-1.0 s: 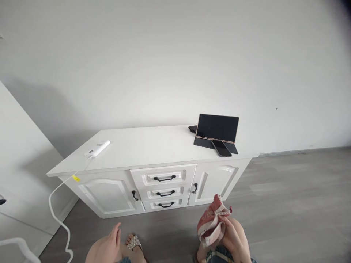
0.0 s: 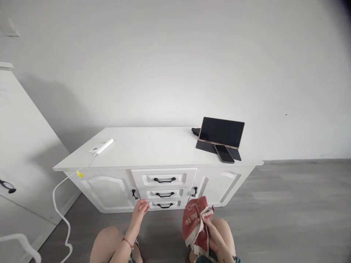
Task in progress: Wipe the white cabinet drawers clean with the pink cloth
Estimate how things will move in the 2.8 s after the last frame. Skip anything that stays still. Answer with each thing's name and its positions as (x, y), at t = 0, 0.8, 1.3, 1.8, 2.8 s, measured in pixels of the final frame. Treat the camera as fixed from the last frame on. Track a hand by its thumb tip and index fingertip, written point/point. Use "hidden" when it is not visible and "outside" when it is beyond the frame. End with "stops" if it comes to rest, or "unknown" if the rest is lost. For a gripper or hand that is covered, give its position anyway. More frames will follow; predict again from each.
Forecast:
pink cloth with white lettering: (196, 223) (194, 222) (198, 220) (180, 213) (146, 199)
white drawer with black handle: (165, 178) (164, 179) (165, 187) (164, 198) (164, 219)
left hand: (147, 201)/(146, 201) (161, 179)/(159, 182) (161, 188)/(159, 191) (159, 200)/(157, 205) (158, 223)/(156, 227)
right hand: (201, 220)/(200, 218) (199, 214)/(194, 219) (202, 212)/(192, 214) unknown

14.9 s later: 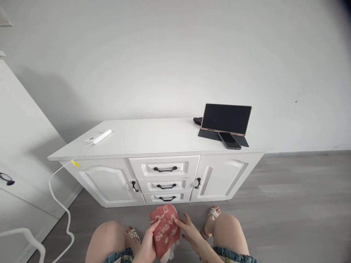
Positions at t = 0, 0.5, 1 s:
pink cloth with white lettering: (165, 229) (182, 207) (187, 216)
left hand: (161, 220)/(166, 217) (165, 196)/(165, 197) (165, 186)/(164, 186)
right hand: (176, 218)/(179, 214) (183, 208)/(181, 208) (188, 210)/(189, 210)

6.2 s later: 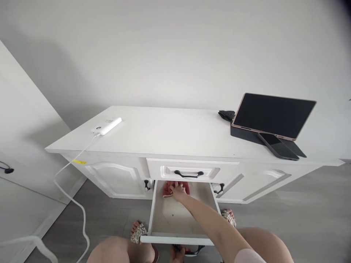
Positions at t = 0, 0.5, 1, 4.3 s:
pink cloth with white lettering: (174, 189) (183, 190) (190, 212) (195, 227)
white drawer with black handle: hidden hidden (188, 244) (188, 218)
right hand: (175, 195)/(171, 188) (184, 195)/(179, 191) (194, 210)/(189, 208) (185, 225)/(184, 225)

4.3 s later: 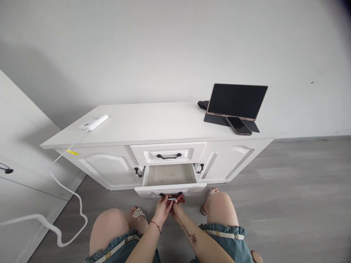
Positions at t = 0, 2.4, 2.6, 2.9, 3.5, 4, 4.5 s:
pink cloth with white lettering: (177, 199) (199, 202) (191, 205) (183, 208) (180, 205) (176, 218) (175, 219)
white drawer with black handle: (171, 192) (169, 181) (169, 178) (170, 172) stops
left hand: (169, 195)/(165, 197) (168, 183)/(164, 185) (168, 179)/(165, 181) (167, 173)/(165, 174) (170, 174)/(169, 175) (171, 212)/(169, 199) (167, 209)/(166, 203)
right hand: (169, 198)/(169, 199) (198, 201)/(199, 199) (192, 204)/(191, 203) (188, 211)/(185, 209) (185, 209)/(181, 206) (183, 218)/(178, 212) (181, 217)/(176, 212)

